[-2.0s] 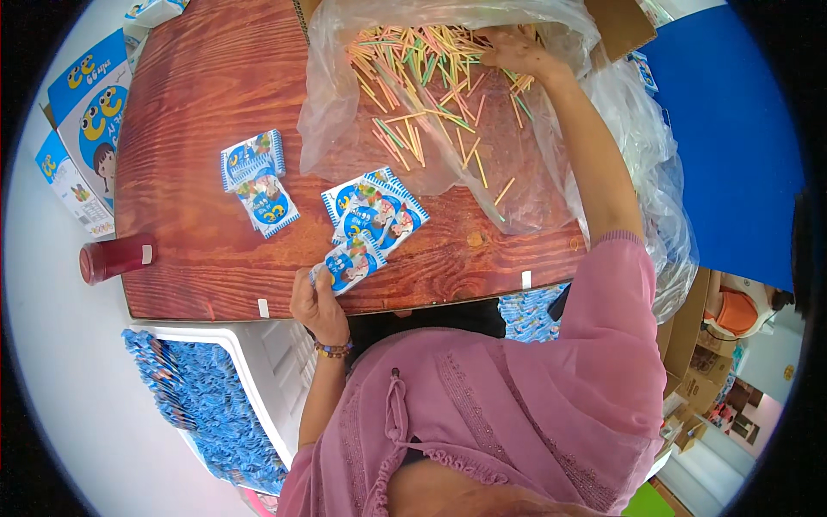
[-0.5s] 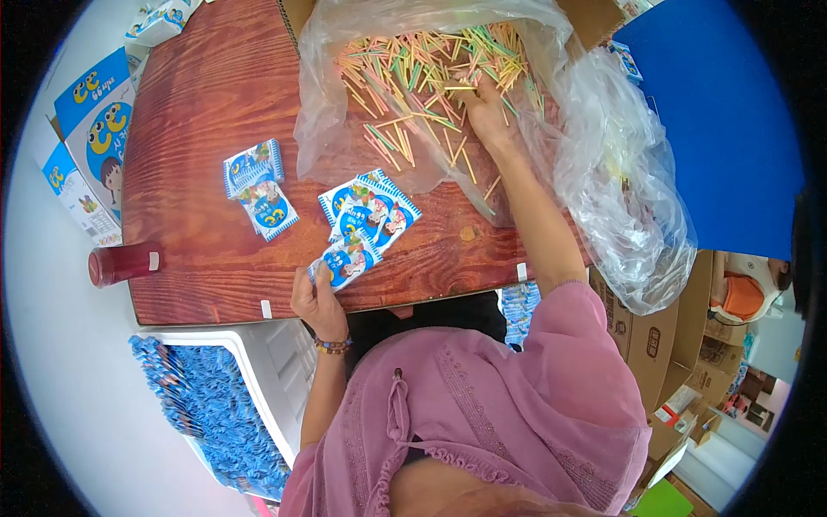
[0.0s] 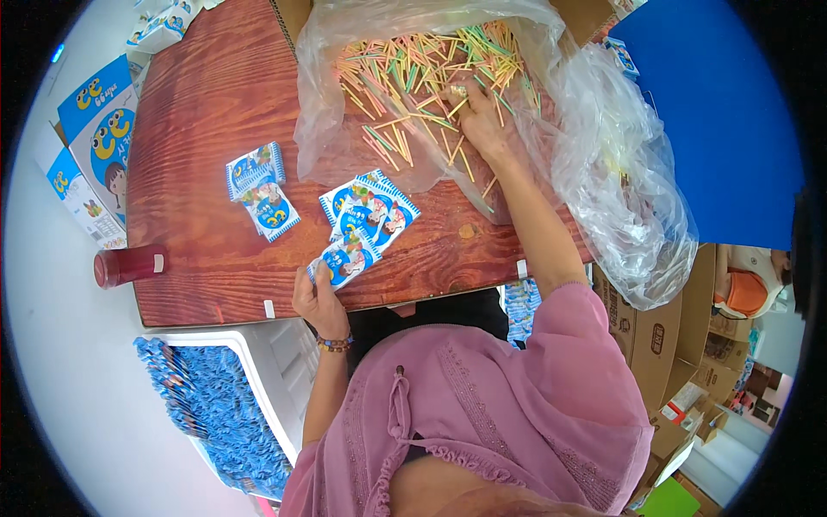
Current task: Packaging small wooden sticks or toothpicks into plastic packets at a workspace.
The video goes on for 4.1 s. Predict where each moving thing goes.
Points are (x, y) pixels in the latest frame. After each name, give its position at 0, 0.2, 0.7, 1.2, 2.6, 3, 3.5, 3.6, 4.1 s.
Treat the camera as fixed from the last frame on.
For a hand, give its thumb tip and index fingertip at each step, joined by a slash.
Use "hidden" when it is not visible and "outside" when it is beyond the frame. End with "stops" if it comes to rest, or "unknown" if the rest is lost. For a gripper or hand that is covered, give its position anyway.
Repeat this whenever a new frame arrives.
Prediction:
blue and white printed packet: (345, 260) (330, 252) (375, 177) (365, 177) (272, 212) stops
blue and white printed packet: (370, 217) (370, 217) (370, 217) (370, 217) (370, 217) (370, 217) (349, 200) (346, 207) (345, 217)
bunch of thin colored sticks: (459, 93) (500, 90) (441, 137) (396, 153) hidden hidden hidden hidden hidden
left hand: (321, 264)/(327, 264) (303, 253)/(319, 254) (343, 178)/(361, 177) (335, 180)/(352, 174) (281, 237)/(263, 228) (360, 230)/(338, 226) (341, 218)/(332, 211) (333, 213)/(331, 207) (328, 215)/(334, 206)
right hand: (459, 92)/(458, 87) (501, 78)/(487, 73) (458, 126)/(426, 109) (403, 152)/(381, 139) (289, 180)/(292, 177) (429, 125)/(437, 107) (370, 178)/(372, 178) (370, 183)/(372, 187) (372, 201)/(371, 202)

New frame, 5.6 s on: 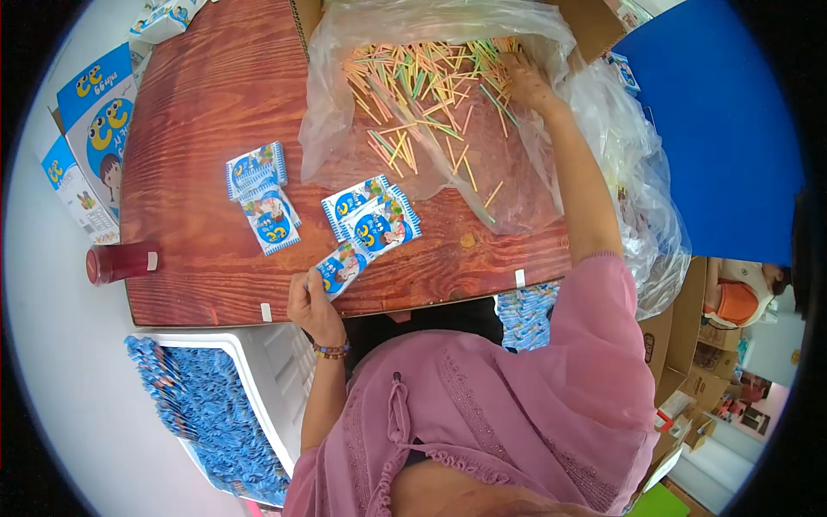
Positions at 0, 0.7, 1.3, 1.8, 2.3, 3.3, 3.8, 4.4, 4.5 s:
blue and white printed packet: (340, 269) (337, 270) (339, 269) (338, 267) (338, 268) (336, 267) (336, 259) (370, 195) (368, 194)
bunch of thin colored sticks: hidden hidden (496, 57) (489, 86) (479, 91) (483, 101) (514, 99) (415, 148) (412, 153)
left hand: (311, 271)/(322, 278) (311, 271)/(323, 277) (311, 270)/(323, 278) (315, 268)/(323, 271) (313, 268)/(322, 266) (310, 267)/(318, 263) (308, 257)/(320, 253) (335, 200)/(353, 202) (332, 201)/(350, 201)
right hand: (505, 76)/(502, 52) (494, 81)/(492, 64) (500, 69)/(496, 52) (479, 91)/(473, 86) (472, 94)/(475, 93) (477, 99)/(475, 90) (522, 84)/(509, 76) (440, 124)/(404, 107) (438, 129)/(401, 112)

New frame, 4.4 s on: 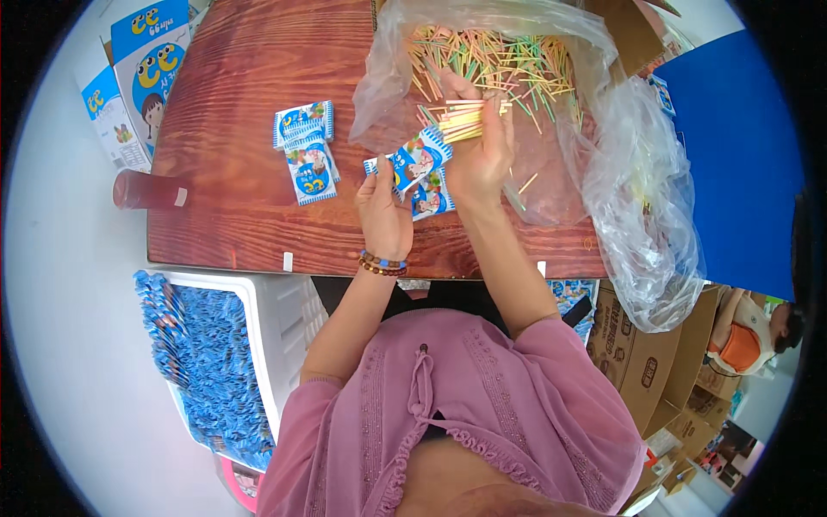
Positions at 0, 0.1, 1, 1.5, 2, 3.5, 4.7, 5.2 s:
blue and white printed packet: (415, 160) (412, 159) (408, 162) (377, 154) (356, 155) (311, 177) stops
blue and white printed packet: (433, 194) (433, 194) (433, 194) (433, 194) (433, 194) (433, 194) (399, 188) (410, 193)
bunch of thin colored sticks: (467, 120) (463, 124) (442, 134) hidden hidden hidden hidden hidden
left hand: (380, 160)/(396, 164) (377, 161)/(394, 164) (372, 162)/(387, 156) (345, 164)/(365, 143) (327, 169)/(340, 151) (385, 185)/(379, 188) (365, 176)/(381, 173) (376, 180)/(394, 178)
right hand: (492, 102)/(461, 82) (490, 106)/(457, 87) (443, 131)/(420, 122) (392, 117)/(363, 101) (366, 164)/(372, 159) (437, 162)/(442, 150) (443, 192)/(434, 172) (429, 207)/(433, 198)

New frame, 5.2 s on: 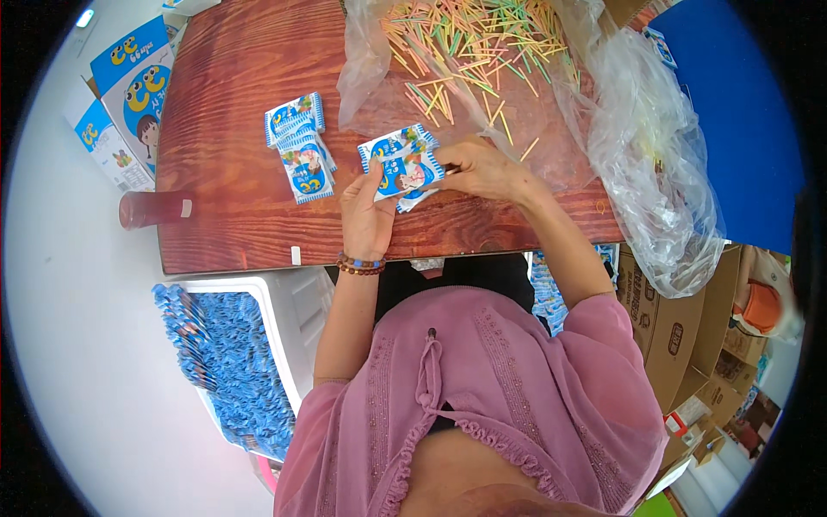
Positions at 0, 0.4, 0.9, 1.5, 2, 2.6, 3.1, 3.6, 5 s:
blue and white printed packet: (407, 173) (398, 173) (376, 221) stops
bunch of thin colored sticks: hidden hidden hidden hidden hidden hidden hidden (543, 32) (502, 92)
left hand: (372, 165)/(390, 160) (366, 167)/(383, 168) (352, 223)/(358, 228) (362, 223)/(366, 226) stops
right hand: (427, 185)/(431, 176) (442, 163)/(437, 159) (531, 31)/(542, 30) (556, 37)/(564, 27) (523, 37)/(532, 29) (529, 51)/(532, 41) (536, 45)/(534, 48) (536, 31)/(529, 26) (490, 95)/(489, 92)

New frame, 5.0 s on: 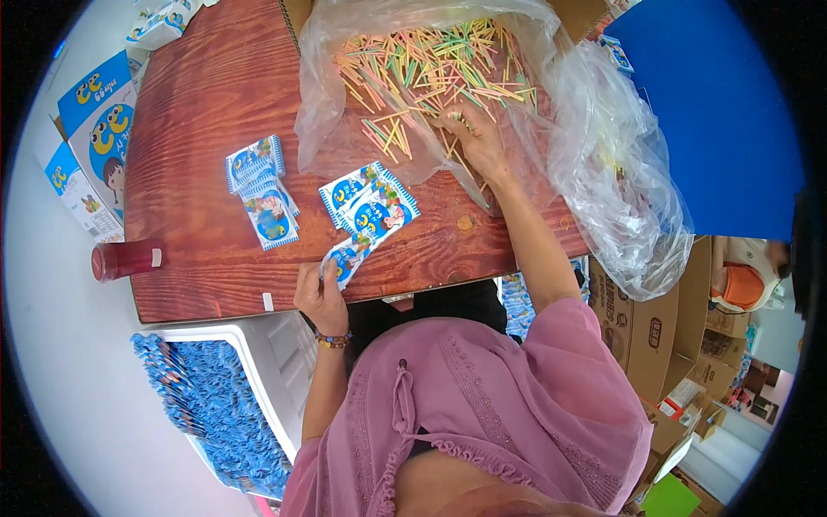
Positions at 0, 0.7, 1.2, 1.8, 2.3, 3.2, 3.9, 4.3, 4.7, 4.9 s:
blue and white printed packet: (346, 258) (337, 241) (367, 192) (363, 194) (365, 196) (365, 195) (355, 191) (351, 188) (309, 203) (298, 212)
bunch of thin colored sticks: (459, 119) (485, 115) (419, 147) (412, 162) (410, 165) (402, 169) hidden hidden hidden hidden
left hand: (330, 264)/(330, 266) (311, 238)/(326, 237) (339, 197)/(357, 193) (335, 200)/(354, 192) (340, 199)/(357, 194) (335, 200)/(351, 192) (327, 198)/(347, 183) (323, 201)/(340, 184) (291, 220)/(302, 194) (284, 234)/(287, 209)
right hand: (447, 123)/(446, 121) (500, 87)/(480, 89) (445, 109)/(425, 117) (436, 130)/(421, 139) (434, 133)/(417, 142) (421, 138)/(405, 148) (386, 146)/(354, 111) (377, 145)/(341, 114) (319, 210)/(315, 198) (306, 211)/(305, 209)

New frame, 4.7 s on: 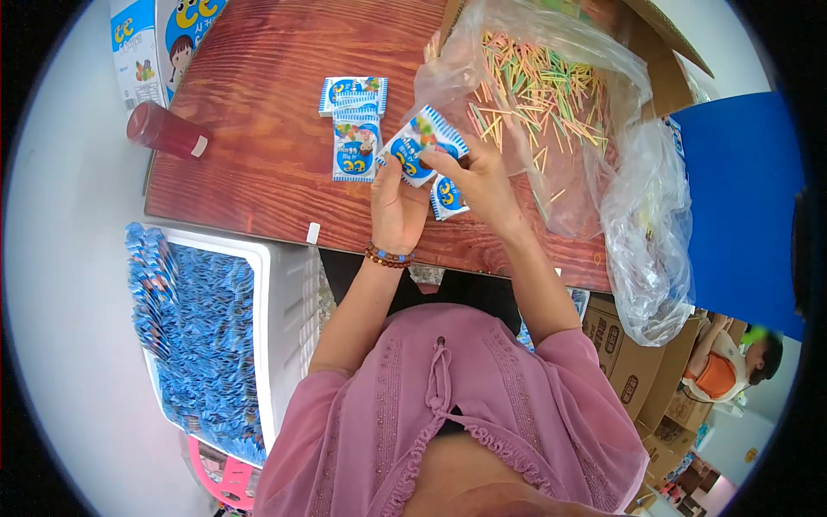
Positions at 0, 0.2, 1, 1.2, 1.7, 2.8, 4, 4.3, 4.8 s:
blue and white printed packet: (423, 146) (412, 149) (357, 154) stops
blue and white printed packet: (454, 194) (454, 194) (454, 194) (454, 194) (460, 187) (454, 165) (468, 196) (466, 200) (452, 204)
left hand: (388, 156)/(405, 138) (377, 166)/(387, 145) (366, 191)/(348, 168) (366, 190)/(350, 167) (423, 205)/(415, 187) (432, 170)/(423, 160) (455, 196)/(458, 185) (457, 199)/(457, 186) (434, 192)/(443, 190)
right hand: (428, 157)/(424, 146) (419, 152)/(412, 151) (386, 141)/(395, 147) (449, 129)/(454, 131) (480, 181)/(490, 157) (497, 161)/(496, 150) (507, 189)/(494, 185) (496, 202)/(488, 196) (514, 207)/(512, 201)

